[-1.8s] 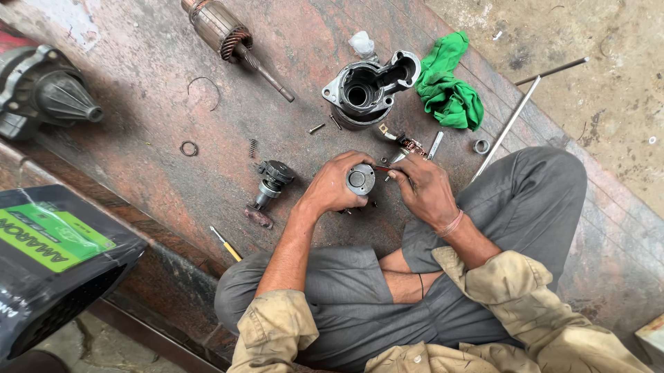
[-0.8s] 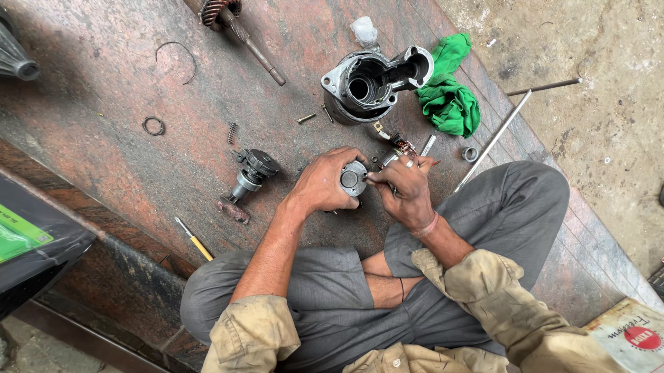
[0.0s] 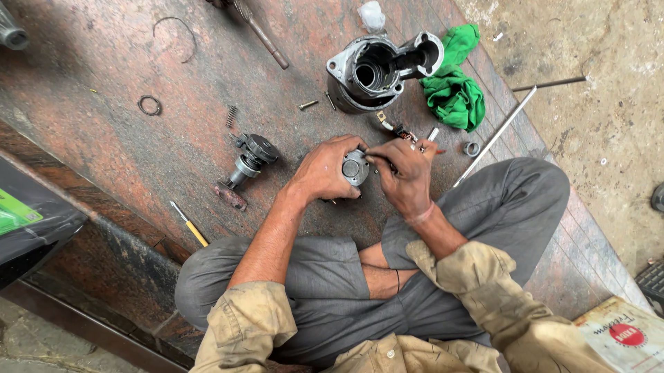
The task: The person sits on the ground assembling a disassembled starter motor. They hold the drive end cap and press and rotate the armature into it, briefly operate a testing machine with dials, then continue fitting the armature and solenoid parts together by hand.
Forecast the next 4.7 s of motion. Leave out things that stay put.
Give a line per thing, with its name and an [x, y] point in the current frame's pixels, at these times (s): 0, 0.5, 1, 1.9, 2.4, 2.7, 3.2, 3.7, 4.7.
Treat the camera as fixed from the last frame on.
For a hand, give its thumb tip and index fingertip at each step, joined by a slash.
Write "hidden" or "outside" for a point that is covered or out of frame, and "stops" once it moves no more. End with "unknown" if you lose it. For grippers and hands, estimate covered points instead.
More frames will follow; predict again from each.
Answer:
thin red-handled tool: [386, 159] [386, 166] [388, 145] [387, 147] [389, 144] [391, 154] [390, 165] [390, 156] [392, 174]
right hand: [373, 164]/[369, 161] [368, 166]/[367, 162] [367, 161]/[365, 156] [370, 162]/[366, 156] [369, 161]/[367, 156] [367, 164]/[369, 160] [370, 167]/[370, 164] [371, 165]/[375, 161] [366, 172]/[380, 170]

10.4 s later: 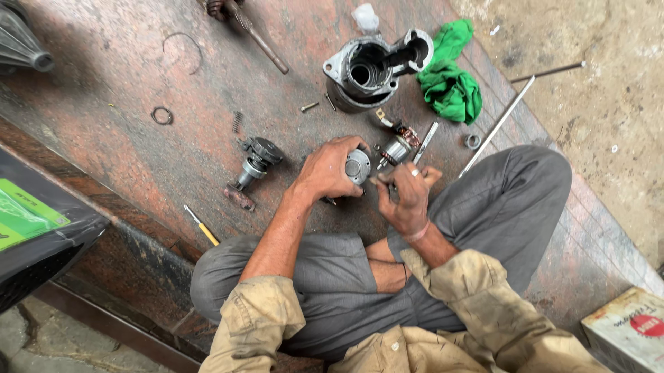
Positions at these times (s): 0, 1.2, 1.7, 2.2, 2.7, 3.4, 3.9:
thin red-handled tool: [392, 181] [395, 179] [395, 178] [395, 170] [393, 176] [392, 165] [398, 173]

